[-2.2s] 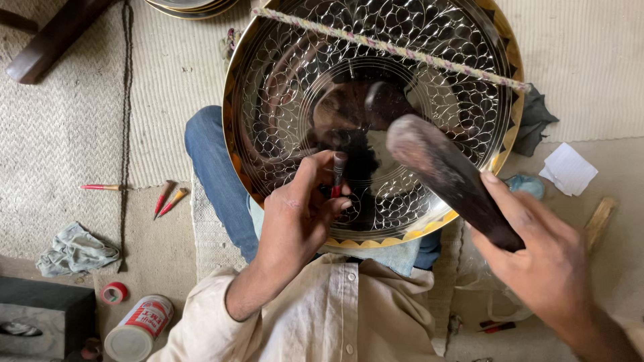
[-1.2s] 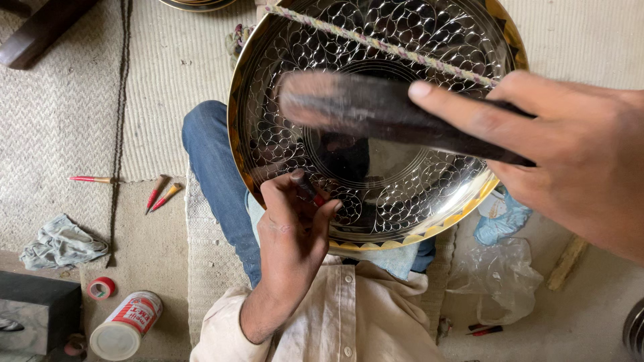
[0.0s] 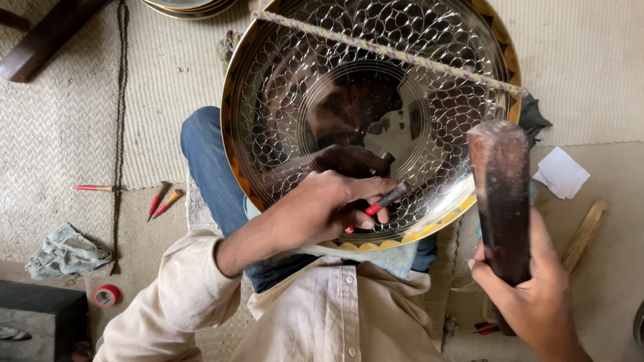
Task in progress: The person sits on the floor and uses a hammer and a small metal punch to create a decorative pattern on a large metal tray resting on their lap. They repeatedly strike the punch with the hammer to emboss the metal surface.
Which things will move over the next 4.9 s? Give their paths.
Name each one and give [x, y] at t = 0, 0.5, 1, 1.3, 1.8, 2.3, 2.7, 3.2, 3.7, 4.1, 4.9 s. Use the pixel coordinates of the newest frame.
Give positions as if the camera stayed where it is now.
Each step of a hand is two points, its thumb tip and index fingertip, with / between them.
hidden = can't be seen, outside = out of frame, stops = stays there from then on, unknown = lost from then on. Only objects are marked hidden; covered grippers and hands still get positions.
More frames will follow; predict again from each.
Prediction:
dark wooden mallet: [502, 206] [456, 166] [400, 152] [395, 157] [386, 129] [429, 165] [461, 207] [480, 249] [460, 265] [505, 269] [590, 238]
metal punch with red band: [377, 206] [334, 187] [323, 197] [321, 195] [320, 194] [347, 191] [378, 202] [396, 223] [393, 235] [400, 192] [374, 188]
left hand: [350, 217]/[396, 181] [340, 200]/[327, 159] [335, 202]/[312, 170] [338, 199]/[307, 177] [337, 200]/[304, 183] [349, 197]/[349, 168] [348, 215]/[395, 182] [358, 219]/[425, 212] [364, 234]/[426, 242] [388, 206]/[424, 184] [373, 206]/[382, 165]
right hand: [474, 261]/[515, 193] [489, 215]/[494, 151] [468, 191]/[412, 135] [470, 178]/[399, 130] [460, 173]/[401, 108] [481, 196]/[441, 131] [491, 257]/[493, 191] [451, 287]/[476, 259] [454, 292]/[490, 277] [446, 271]/[476, 269] [514, 242]/[623, 215]

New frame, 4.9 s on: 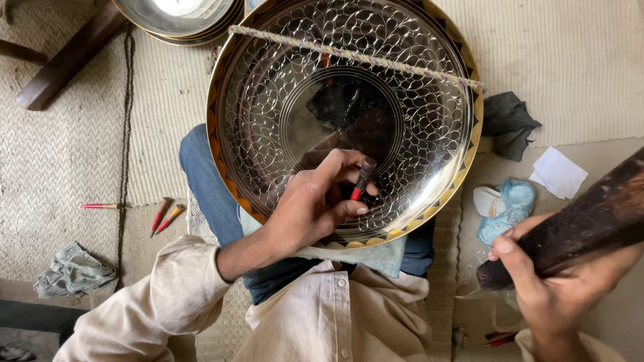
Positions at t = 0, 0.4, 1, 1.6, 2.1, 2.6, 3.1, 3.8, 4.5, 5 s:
dark wooden mallet: [574, 226] [454, 205] [458, 274] [561, 307] [456, 238] [513, 134] [426, 146] [435, 156] [485, 204] [471, 250]
metal punch with red band: [359, 188] [375, 204] [384, 242] [388, 234] [383, 213] [340, 182] [337, 181] [357, 186] [384, 204] [394, 217]
left hand: [360, 206]/[364, 165] [361, 208]/[398, 181] [368, 247]/[422, 238] [359, 232]/[423, 229] [349, 216]/[410, 200] [353, 196]/[336, 159] [350, 192]/[335, 159] [364, 198]/[359, 164] [355, 210]/[412, 184] [367, 218]/[424, 205]
right hand: [501, 236]/[604, 201] [480, 252]/[496, 190] [452, 288]/[474, 281] [475, 285]/[524, 284] [460, 275]/[494, 243] [480, 196]/[534, 135] [474, 191]/[444, 130] [485, 200]/[458, 133] [475, 257]/[492, 207] [452, 276]/[496, 250]

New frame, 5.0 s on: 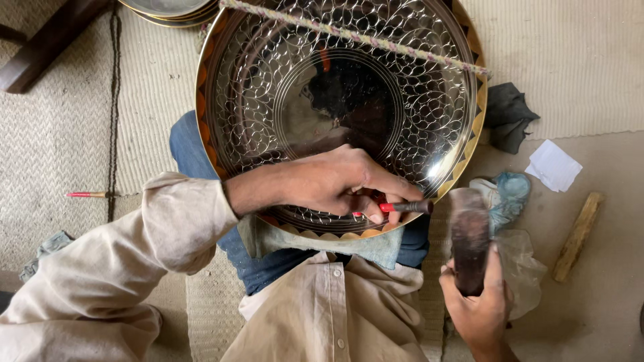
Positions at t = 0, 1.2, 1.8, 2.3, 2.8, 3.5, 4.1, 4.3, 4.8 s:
dark wooden mallet: [469, 241] [436, 143] [451, 146] [463, 210] [499, 263] [437, 162] [430, 146] [458, 175] [482, 229]
metal punch with red band: [392, 207] [334, 164] [358, 171] [387, 192] [395, 213] [346, 159] [356, 167] [375, 171] [398, 196]
left hand: [365, 208]/[424, 195] [350, 174]/[331, 146] [359, 180]/[362, 148] [367, 196]/[416, 178] [380, 216]/[428, 214] [356, 167]/[351, 132] [362, 172]/[357, 154] [364, 174]/[393, 152] [370, 197]/[428, 187]
right hand: [449, 267]/[495, 242] [477, 185]/[476, 134] [492, 195]/[473, 123] [478, 247]/[515, 203] [466, 263]/[520, 256] [479, 210]/[466, 144] [484, 189]/[465, 120] [500, 220]/[509, 157] [461, 263]/[506, 228]

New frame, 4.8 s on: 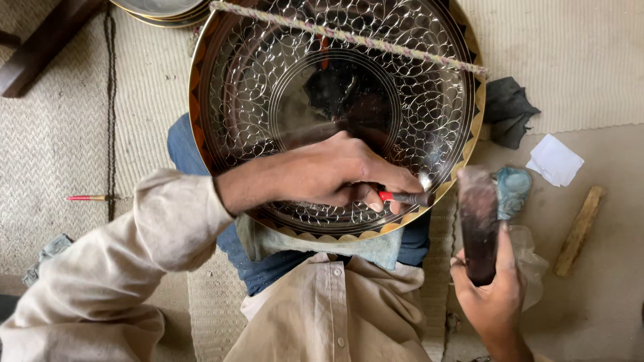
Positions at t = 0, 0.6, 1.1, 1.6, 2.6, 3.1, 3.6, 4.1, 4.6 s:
dark wooden mallet: [479, 226] [504, 222] [578, 202] [447, 100] [552, 224] [479, 248] [472, 200] [538, 86] [475, 148]
metal punch with red band: [392, 196] [386, 194] [363, 175] [330, 156] [393, 185] [396, 205] [367, 163] [313, 156] [354, 163]
left hand: [365, 198]/[422, 187] [360, 194]/[420, 182] [356, 184]/[376, 148] [346, 167]/[328, 147] [372, 188]/[429, 174] [377, 204]/[428, 210] [365, 164]/[390, 148] [335, 162]/[314, 141] [354, 169]/[366, 145]
right hand: [459, 261]/[503, 225] [460, 245]/[516, 217] [513, 196]/[546, 190] [493, 150]/[503, 93] [476, 250]/[503, 222] [461, 255]/[525, 254] [462, 233]/[500, 198] [488, 152]/[476, 101] [501, 204]/[487, 147]

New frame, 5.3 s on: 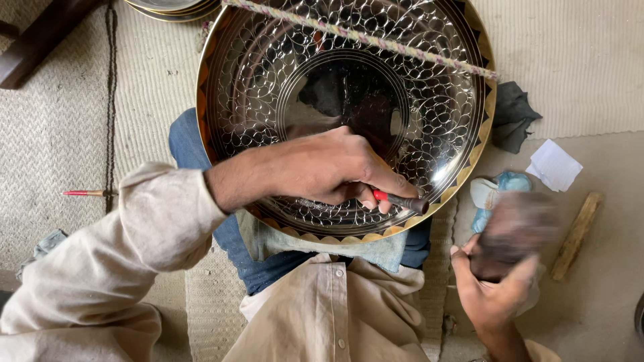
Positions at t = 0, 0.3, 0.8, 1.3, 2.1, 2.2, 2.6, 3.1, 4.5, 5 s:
dark wooden mallet: [511, 236] [451, 187] [432, 154] [543, 173] [431, 141] [451, 145] [481, 151] [539, 186] [498, 217] [490, 146]
metal punch with red band: [388, 198] [373, 176] [347, 168] [378, 172] [346, 161] [359, 164] [371, 167] [372, 152] [406, 189] [379, 160]
left hand: [364, 191]/[423, 193] [343, 177]/[391, 153] [352, 173]/[355, 142] [348, 180]/[396, 153] [358, 165]/[352, 146] [360, 170]/[365, 145] [361, 178]/[390, 146] [378, 165]/[385, 126] [373, 184]/[450, 182] [371, 168]/[394, 132]
right hand: [463, 245]/[527, 225] [474, 228]/[507, 187] [488, 205]/[467, 145] [493, 214]/[532, 173] [502, 182]/[479, 120] [496, 191]/[486, 124] [500, 215]/[496, 147] [463, 201]/[527, 177] [461, 241]/[544, 228] [507, 204]/[531, 145]

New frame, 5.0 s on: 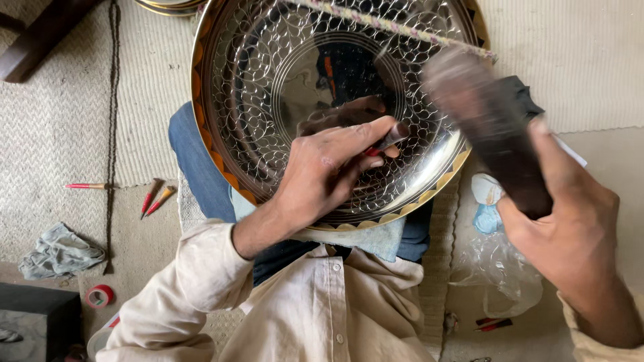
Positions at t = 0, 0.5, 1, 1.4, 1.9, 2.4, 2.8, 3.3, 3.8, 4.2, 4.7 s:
dark wooden mallet: [490, 133] [593, 186] [508, 192] [491, 223] [542, 180] [444, 145] [493, 118] [508, 187] [460, 225] [536, 200] [449, 127]
metal punch with red band: [377, 148] [374, 142] [401, 173] [401, 178] [397, 165] [363, 151] [356, 153] [392, 171] [395, 196] [385, 171] [354, 157]
left hand: [370, 157]/[392, 118] [379, 157]/[383, 112] [371, 172]/[430, 159] [364, 178]/[436, 164] [383, 171]/[421, 146] [359, 161]/[368, 125] [362, 164]/[356, 132] [367, 173]/[419, 152] [377, 190]/[433, 194] [377, 182]/[408, 151] [353, 169]/[360, 130]
right hand: [508, 193]/[530, 129] [527, 182]/[545, 168] [473, 236]/[534, 199] [460, 241]/[529, 225] [478, 225]/[517, 182] [497, 183]/[501, 119] [521, 172]/[548, 99] [484, 236]/[521, 186] [449, 248]/[492, 230] [477, 228]/[548, 199] [496, 175]/[486, 115]

